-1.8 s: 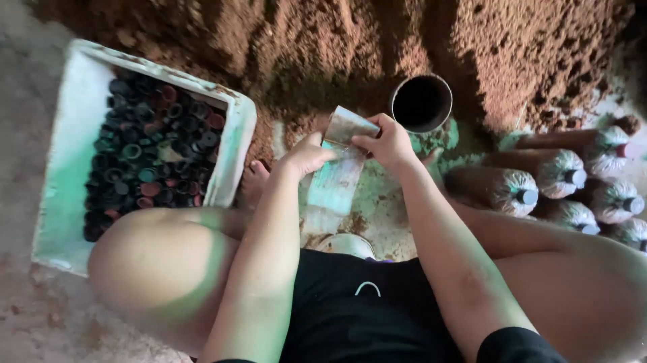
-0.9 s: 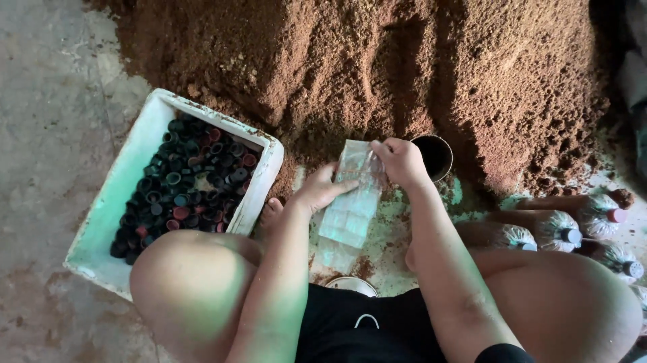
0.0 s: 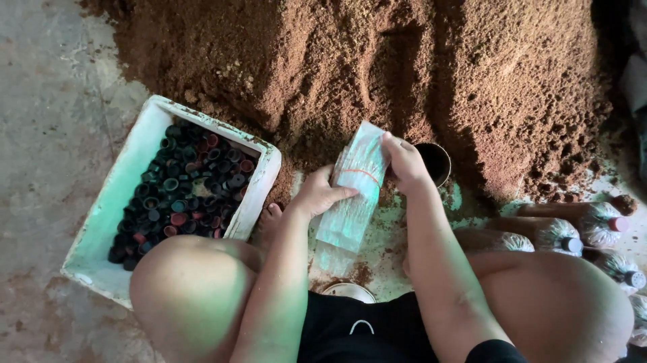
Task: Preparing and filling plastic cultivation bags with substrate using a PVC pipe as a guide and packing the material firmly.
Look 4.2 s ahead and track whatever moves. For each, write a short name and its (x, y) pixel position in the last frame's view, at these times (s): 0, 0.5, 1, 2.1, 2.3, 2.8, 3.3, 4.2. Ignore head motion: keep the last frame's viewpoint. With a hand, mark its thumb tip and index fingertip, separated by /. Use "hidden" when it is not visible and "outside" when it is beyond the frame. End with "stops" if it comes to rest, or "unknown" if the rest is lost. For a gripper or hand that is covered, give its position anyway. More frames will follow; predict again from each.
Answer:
bundle of clear plastic bags: (355, 190) (356, 194) (361, 191) (355, 175) (356, 173) (353, 177) (340, 191) (337, 198)
left hand: (361, 196)/(350, 182) (359, 207)/(354, 186) (355, 205)/(357, 178) (340, 186)/(344, 147) (350, 186)/(347, 147) (335, 156)/(337, 157) (310, 165)/(316, 136) (310, 161)/(320, 141)
right hand: (384, 135)/(381, 142) (389, 144)/(384, 152) (380, 151)/(384, 158) (370, 162)/(367, 148) (374, 158)/(371, 140) (368, 159)/(363, 140) (355, 163)/(348, 137) (349, 182)/(347, 140)

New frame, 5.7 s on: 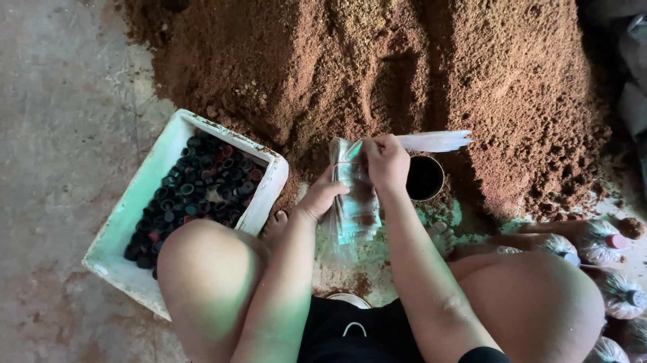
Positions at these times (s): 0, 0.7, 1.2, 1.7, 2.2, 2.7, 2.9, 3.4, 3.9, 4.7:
bundle of clear plastic bags: (354, 194) (356, 194) (344, 228) (341, 273) stops
single clear plastic bag: (430, 141) (397, 141) (353, 180) (366, 245) (366, 215) (347, 159) (351, 156) (362, 152) (351, 179) (339, 176)
left hand: (361, 194)/(361, 170) (344, 189)/(357, 167) (348, 187)/(343, 183) (355, 251)/(348, 241) (357, 203)/(355, 205) (362, 158)/(340, 156) (361, 156)/(324, 147) (366, 157)/(360, 156) (347, 185)/(335, 186) (323, 180)/(323, 177)
right hand: (364, 145)/(369, 145) (390, 144)/(380, 139) (366, 179)/(366, 187) (377, 237)/(380, 244) (370, 206)/(374, 212) (362, 185)/(363, 180) (377, 151)/(381, 147) (353, 153)/(357, 124) (366, 161)/(362, 155) (347, 179)/(361, 145)

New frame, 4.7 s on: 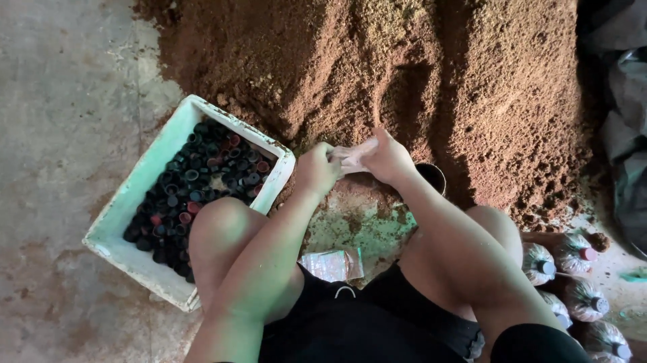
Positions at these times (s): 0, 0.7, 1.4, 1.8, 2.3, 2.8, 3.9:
single clear plastic bag: (353, 157) (364, 178) (366, 184) (388, 178) (408, 136) (399, 166) (347, 139)
gray PVC pipe: (431, 178) (431, 178) (431, 178) (431, 178) (426, 179) (408, 203) (373, 178)
left hand: (339, 158)/(338, 158) (343, 174)/(338, 174) (353, 191)/(339, 179) (379, 179)/(371, 169) (386, 131)/(388, 130) (396, 155)/(383, 153) (355, 144)/(329, 129)
right hand: (360, 160)/(373, 132) (394, 177)/(404, 193) (396, 188)/(394, 190) (424, 162)/(425, 162) (453, 152)/(448, 166) (427, 182)/(419, 194) (412, 157)/(388, 159)

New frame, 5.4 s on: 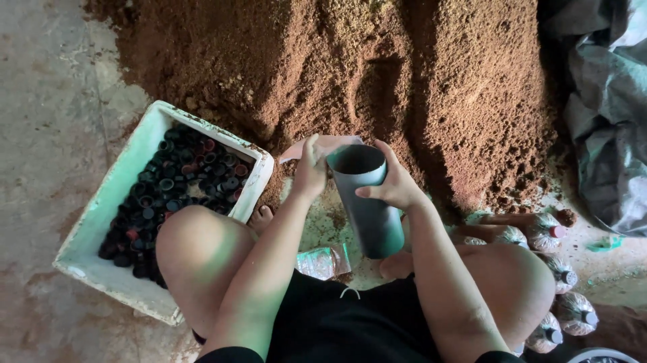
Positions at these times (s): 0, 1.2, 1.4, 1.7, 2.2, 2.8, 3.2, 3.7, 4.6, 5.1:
single clear plastic bag: (321, 147) (324, 153) (321, 147) (325, 134) (321, 128) (321, 134) (322, 127) (321, 150) (320, 152) (321, 147)
gray PVC pipe: (366, 200) (361, 209) (363, 202) (359, 185) (347, 184) (333, 191) (342, 188) (356, 209) (369, 217) (364, 209)
left hand: (324, 154)/(318, 132) (349, 174)/(313, 153) (372, 187)/(328, 143) (368, 176)/(330, 130) (358, 181)/(333, 129) (353, 185)/(325, 134) (348, 171)/(318, 127) (308, 161)/(312, 159) (329, 178)/(326, 172) (330, 189)/(328, 161)
right hand: (351, 197)/(373, 141) (346, 205)/(373, 155) (347, 199)/(374, 147) (346, 189)/(374, 131) (350, 197)/(374, 130) (362, 165)/(374, 131) (347, 194)/(370, 135) (344, 214)/(362, 149) (358, 196)/(375, 156) (352, 199)/(370, 156)

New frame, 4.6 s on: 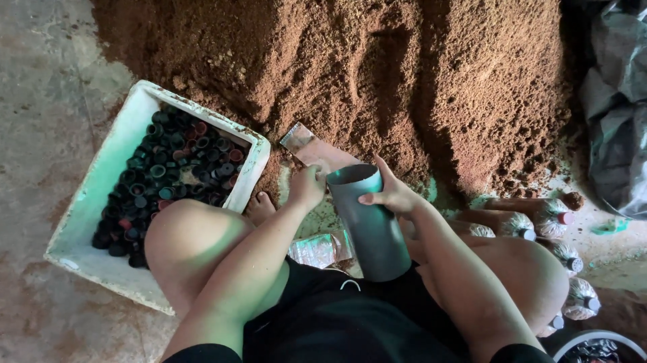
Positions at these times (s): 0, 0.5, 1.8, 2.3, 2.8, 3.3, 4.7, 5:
single clear plastic bag: (317, 151) (317, 148) (331, 79) (344, 65) (333, 65) (332, 68) (336, 66) (331, 63)
gray PVC pipe: (368, 221) (364, 213) (349, 165) (348, 163) (338, 171) (340, 174) (340, 178) (335, 179)
left hand: (326, 179)/(324, 172) (327, 193)/(326, 162) (353, 157)/(315, 110) (351, 154)/(312, 108) (306, 133)/(302, 108) (305, 133)/(303, 117) (325, 144)/(307, 124) (330, 145)/(300, 124)
right hand: (357, 200)/(376, 156) (351, 204)/(370, 156) (345, 172)/(389, 117) (340, 166)/(389, 121) (336, 164)/(376, 123) (340, 162)/(376, 126) (380, 137)/(377, 110) (365, 143)/(374, 113)

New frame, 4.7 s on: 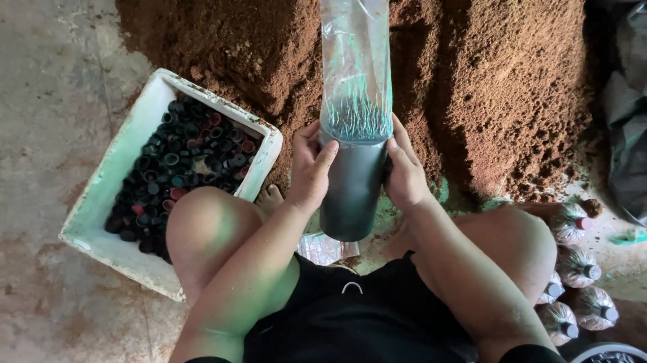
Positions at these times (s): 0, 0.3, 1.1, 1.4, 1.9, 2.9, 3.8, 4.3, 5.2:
single clear plastic bag: (356, 67) (350, 63) (332, 52) (334, 53) (352, 60) (392, 83) (395, 83) (478, 106) (356, 208)
gray PVC pipe: (353, 179) (348, 180) (342, 189) (340, 186) (350, 183) (378, 192) (376, 203) (341, 170) (349, 109)
left hand: (341, 145)/(323, 124) (345, 145)/(316, 123) (326, 136)/(303, 114) (340, 134)/(314, 117) (357, 130)/(325, 109) (404, 136)/(360, 112) (413, 194)/(352, 131) (368, 200)/(343, 121) (351, 163)/(307, 140)
right hand: (396, 140)/(394, 112) (380, 145)/(391, 115) (367, 135)/(380, 112) (365, 135)/(385, 109) (376, 132)/(399, 105) (401, 146)/(426, 125) (396, 151)/(432, 131) (387, 177)/(399, 134) (348, 156)/(358, 145)

